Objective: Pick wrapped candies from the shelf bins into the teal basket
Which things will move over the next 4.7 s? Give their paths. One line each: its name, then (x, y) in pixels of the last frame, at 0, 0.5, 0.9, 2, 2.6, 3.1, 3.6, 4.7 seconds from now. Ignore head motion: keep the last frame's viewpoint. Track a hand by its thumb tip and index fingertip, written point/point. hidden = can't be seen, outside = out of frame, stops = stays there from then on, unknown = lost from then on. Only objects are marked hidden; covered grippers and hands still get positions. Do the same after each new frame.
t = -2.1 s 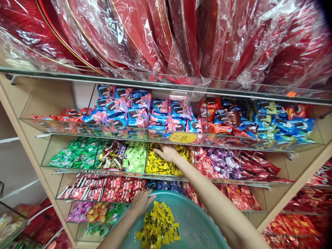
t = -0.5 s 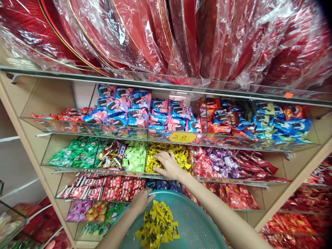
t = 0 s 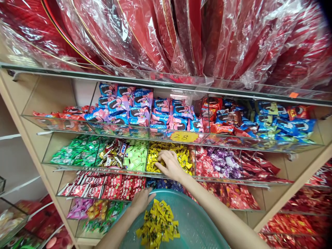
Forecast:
teal plastic basket: (173, 225) (172, 228) (170, 231) (167, 233) (166, 230) (167, 230) (167, 230) (167, 238)
yellow wrapped candy: hidden hidden hidden hidden hidden (184, 171) (183, 173) (155, 189)
right hand: (157, 163)/(158, 162) (161, 161)/(160, 163) (157, 198)/(158, 200) (161, 198)/(162, 203) (168, 182)/(172, 189) (179, 171)/(182, 169) (179, 171)/(179, 170) (161, 191)/(157, 191)

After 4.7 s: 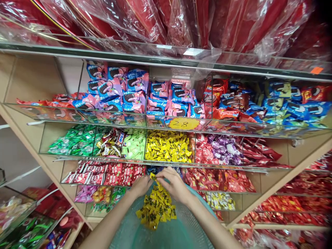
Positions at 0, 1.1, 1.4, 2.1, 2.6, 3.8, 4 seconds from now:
right hand: (159, 178)/(156, 178) (153, 193)/(149, 195) (153, 190)/(151, 191) (175, 157)/(176, 157) (176, 156)/(175, 159) (180, 199)/(177, 199) (178, 199)/(175, 196)

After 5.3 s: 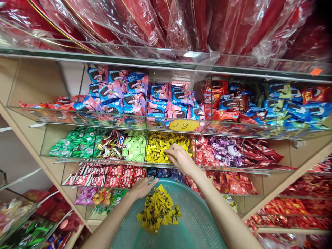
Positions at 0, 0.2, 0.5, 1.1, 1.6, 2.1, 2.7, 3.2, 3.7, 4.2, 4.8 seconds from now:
right hand: (169, 155)/(164, 153) (169, 155)/(166, 155) (172, 154)/(170, 155) (177, 194)/(173, 197) (184, 208)/(175, 199) (176, 195)/(173, 191) (174, 151)/(175, 153) (175, 148)/(174, 153) (173, 191)/(171, 193) (177, 194)/(177, 189) (176, 195)/(177, 191)

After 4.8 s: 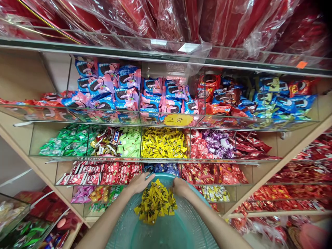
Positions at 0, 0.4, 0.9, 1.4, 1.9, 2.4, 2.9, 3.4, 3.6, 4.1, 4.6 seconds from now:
teal plastic basket: (162, 214) (163, 213) (168, 211) (169, 210) (168, 214) (164, 214) (163, 213) (164, 213) (164, 213) (168, 212) (168, 212)
yellow wrapped candy: hidden hidden hidden (171, 147) (165, 149) (167, 186) hidden hidden hidden hidden hidden
right hand: (173, 189)/(173, 184) (170, 182)/(172, 182) (176, 151)/(174, 152) (172, 152)/(171, 148) (164, 154)/(166, 150) (168, 189)/(169, 184) (167, 185)/(169, 181) (163, 179)/(163, 178) (167, 164)/(167, 164) (186, 150)/(185, 151) (187, 148)/(186, 148)

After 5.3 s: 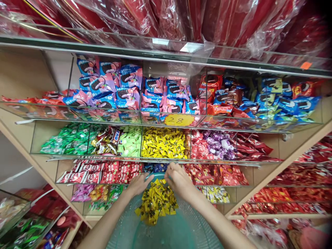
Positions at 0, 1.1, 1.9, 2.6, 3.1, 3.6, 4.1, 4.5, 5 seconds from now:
yellow wrapped candy: hidden hidden hidden (180, 149) (158, 166) (156, 183) hidden hidden hidden
right hand: (168, 176)/(167, 179) (168, 187)/(166, 189) (180, 150)/(181, 151) (182, 149)/(183, 151) (163, 169)/(164, 171) (151, 198)/(155, 200) (149, 201)/(153, 202) (151, 196)/(152, 198) (172, 145)/(170, 144)

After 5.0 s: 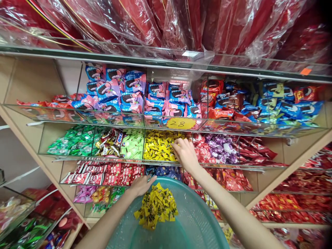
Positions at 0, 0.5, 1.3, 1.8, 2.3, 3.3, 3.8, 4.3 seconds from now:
teal plastic basket: (168, 216) (168, 217) (163, 223) (163, 224) (163, 223) (167, 221) stops
right hand: (174, 148)/(172, 147) (176, 143)/(175, 144) (163, 180)/(164, 184) (183, 208)/(176, 204) unknown

